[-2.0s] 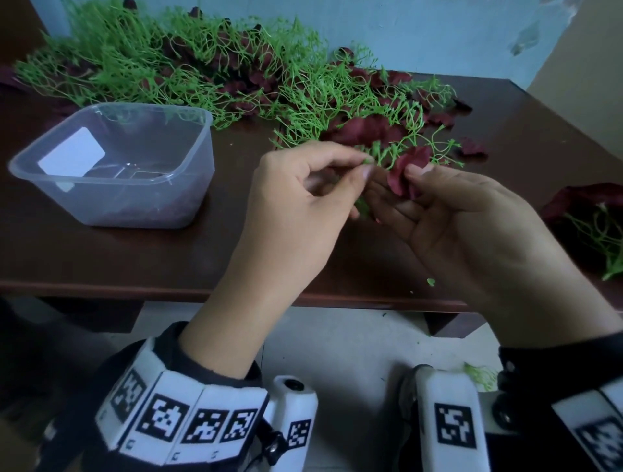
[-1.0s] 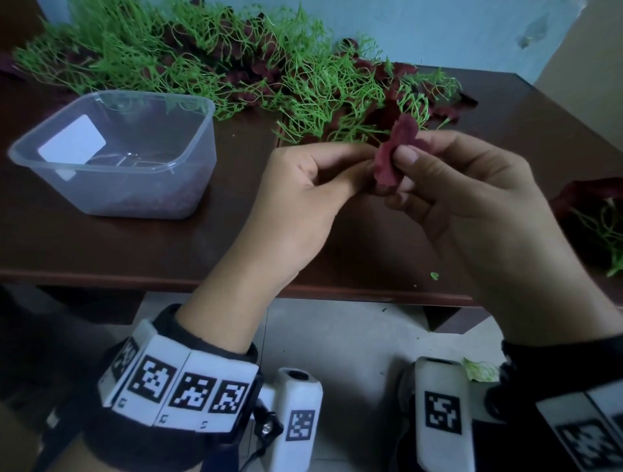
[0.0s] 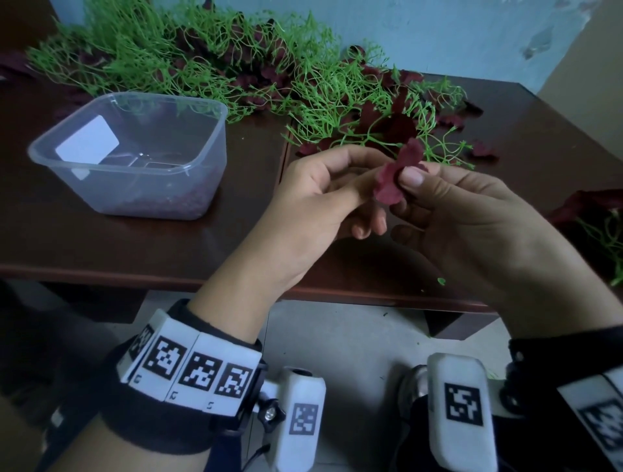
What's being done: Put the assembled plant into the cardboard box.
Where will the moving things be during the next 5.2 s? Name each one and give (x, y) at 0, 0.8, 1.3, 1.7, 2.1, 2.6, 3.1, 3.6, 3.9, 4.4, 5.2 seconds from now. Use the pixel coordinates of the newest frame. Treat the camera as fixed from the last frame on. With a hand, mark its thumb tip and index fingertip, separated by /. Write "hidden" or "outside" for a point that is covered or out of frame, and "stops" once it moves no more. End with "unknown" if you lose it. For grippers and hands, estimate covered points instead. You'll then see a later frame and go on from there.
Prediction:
green sprig with dark red flowers: (375, 134) (378, 136) (384, 134) (381, 137) (392, 143) (397, 142) (407, 151) (388, 155) (381, 166) (384, 173) (393, 168)
dark red fabric petal: (397, 173) (403, 175) (413, 172) (404, 174) (410, 185) (405, 182) (394, 190) (392, 167) hidden hidden hidden
left hand: (389, 177)/(394, 172) (391, 183)/(400, 175) (389, 181)/(397, 176) (391, 186)/(397, 178) (392, 194)/(400, 187) (391, 189)/(399, 188) (383, 202)/(395, 198) (370, 169)/(371, 164) (339, 155)/(353, 157) (334, 168)/(334, 159) (361, 175)/(364, 169)
right hand: (410, 179)/(388, 183) (411, 180)/(382, 186) (408, 181)/(389, 195) (403, 189)/(385, 202) (406, 199)/(392, 210) (415, 189)/(384, 193) (404, 199)/(389, 203) (406, 168)/(398, 169) (412, 170)/(418, 161) (394, 183)/(393, 175) (404, 180)/(412, 164)

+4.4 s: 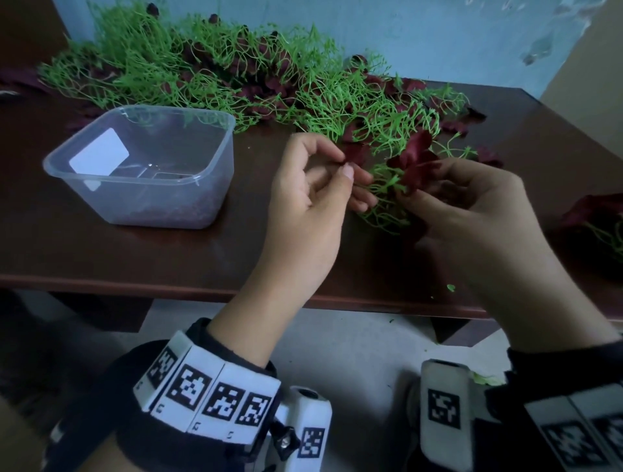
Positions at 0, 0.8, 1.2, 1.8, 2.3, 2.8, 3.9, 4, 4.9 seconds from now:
green sprig with dark red flowers: (391, 180) (400, 175) (399, 184) (389, 197) (391, 189) (388, 190) (348, 163) (344, 161) (301, 165)
clear plastic tub: (148, 167) (148, 167) (148, 167) (148, 167) (148, 167) (148, 167) (148, 167) (148, 167) (112, 144)
left hand: (341, 176)/(341, 168) (368, 182)/(371, 177) (368, 185)/(376, 169) (366, 188)/(373, 181) (367, 189)/(376, 166) (359, 192)/(359, 148) (307, 174)/(325, 170) (287, 161)/(304, 157) (191, 202)/(197, 191)
right hand: (401, 190)/(400, 182) (411, 187)/(418, 171) (429, 169)/(425, 170) (405, 201)/(387, 159) (397, 198)/(414, 160) (401, 208)/(385, 156) (328, 186)/(342, 171) (319, 192)/(337, 173) (286, 212)/(299, 188)

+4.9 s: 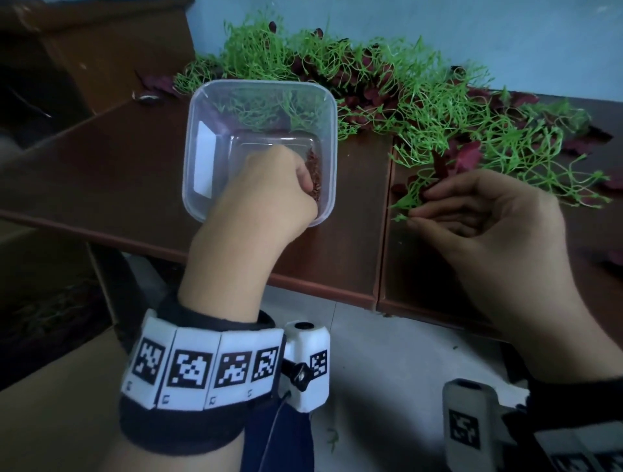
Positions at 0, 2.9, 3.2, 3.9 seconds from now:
clear plastic tub: (260, 148) (305, 180) stops
dark red fabric petal: (613, 261) hidden hidden (584, 247)
left hand: (309, 203)/(317, 194) (225, 105)/(212, 103) (470, 168)/(455, 167) (524, 262)/(517, 263)
right hand: (406, 223)/(425, 201) (554, 208)/(543, 218) (603, 245)/(600, 227) (555, 241)/(558, 239)

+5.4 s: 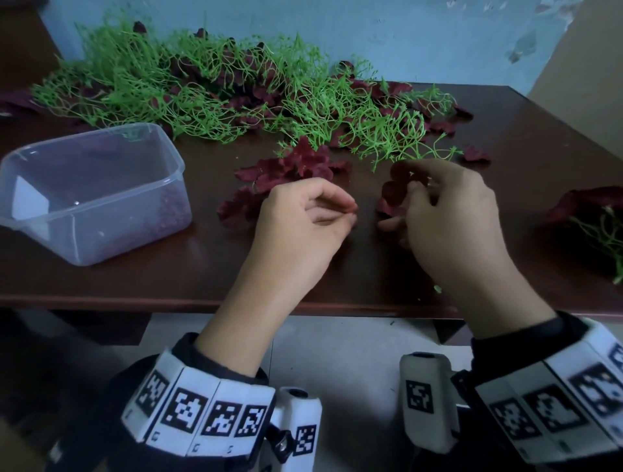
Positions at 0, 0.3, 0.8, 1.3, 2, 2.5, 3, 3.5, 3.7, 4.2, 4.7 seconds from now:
green sprig with dark red flowers: (284, 175) (284, 175) (284, 175) (284, 175) (284, 175) (284, 175) (284, 175) (284, 175) (284, 175) (292, 181) (306, 188)
dark red fabric petal: (397, 191) (369, 191) (362, 199) (354, 202) (353, 204) (352, 201) (357, 197) (360, 197) (361, 191) (353, 187) (352, 178)
left hand: (352, 222)/(356, 211) (355, 202)/(356, 203) (365, 214)/(365, 203) (354, 211)/(354, 202) (357, 208)/(340, 199) (356, 204)/(331, 194) (354, 199)/(351, 198) (351, 205)/(356, 197) (351, 196)/(358, 193) (287, 183)/(280, 159) (282, 193)/(285, 177)
right hand: (418, 178)/(398, 162) (377, 186)/(376, 189) (364, 190)/(361, 197) (367, 195)/(355, 201) (364, 187)/(358, 199) (354, 198)/(358, 201) (354, 193)/(356, 196) (360, 198)/(359, 199) (360, 189)/(358, 197) (349, 177)/(353, 184) (350, 173)/(354, 183)

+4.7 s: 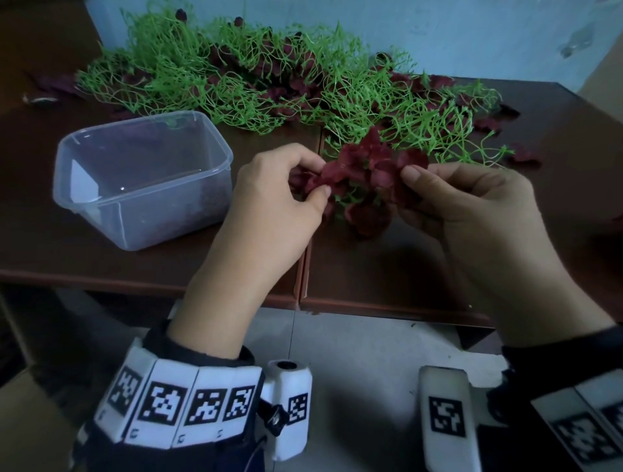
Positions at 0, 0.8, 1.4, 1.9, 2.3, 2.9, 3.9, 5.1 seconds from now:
green sprig with dark red flowers: (355, 183) (367, 189) (372, 191) (378, 189) (384, 189) (379, 191) (379, 193) (391, 189)
dark red fabric petal: (409, 175) (418, 168) (414, 170) (413, 170) (414, 169) (415, 168) (403, 186) (410, 161)
left hand: (328, 188)/(333, 171) (368, 178)/(343, 156) (357, 192)/(377, 193) (375, 184)/(369, 191) (369, 181)/(377, 180) (384, 203)/(386, 202) (374, 186)/(382, 178) (374, 172)/(387, 163)
right hand: (406, 169)/(412, 180) (419, 167)/(410, 172) (417, 169)/(402, 174) (415, 175)/(401, 184) (415, 173)/(402, 176) (419, 175)/(402, 178) (411, 186)/(403, 191) (419, 169)/(428, 174)

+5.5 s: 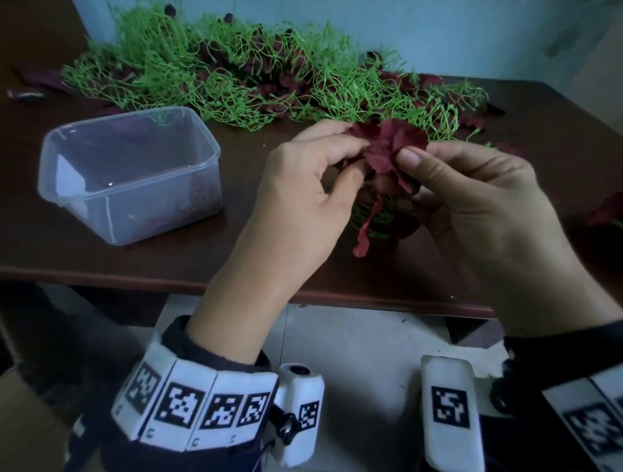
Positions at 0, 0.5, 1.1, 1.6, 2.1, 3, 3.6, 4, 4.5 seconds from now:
green sprig with dark red flowers: (375, 185) (373, 185) (379, 188) (376, 201) (378, 204) (380, 204) (397, 171) (385, 176) (388, 188)
dark red fabric petal: (395, 154) (392, 156) (406, 157) (397, 179) (403, 180) (405, 180) hidden hidden hidden
left hand: (356, 163)/(375, 152) (369, 163)/(384, 152) (374, 169)/(387, 165) (366, 180)/(378, 182) (372, 178)/(382, 179) (372, 182)/(381, 172) (376, 155)/(385, 135) (349, 142)/(363, 128) (368, 158)/(356, 141)
right hand: (407, 160)/(412, 162) (400, 166)/(386, 177) (402, 170)/(393, 180) (406, 188)/(387, 194) (405, 185)/(394, 191) (409, 189)/(402, 199) (455, 143)/(447, 197) (445, 151)/(415, 163) (435, 154)/(420, 151)

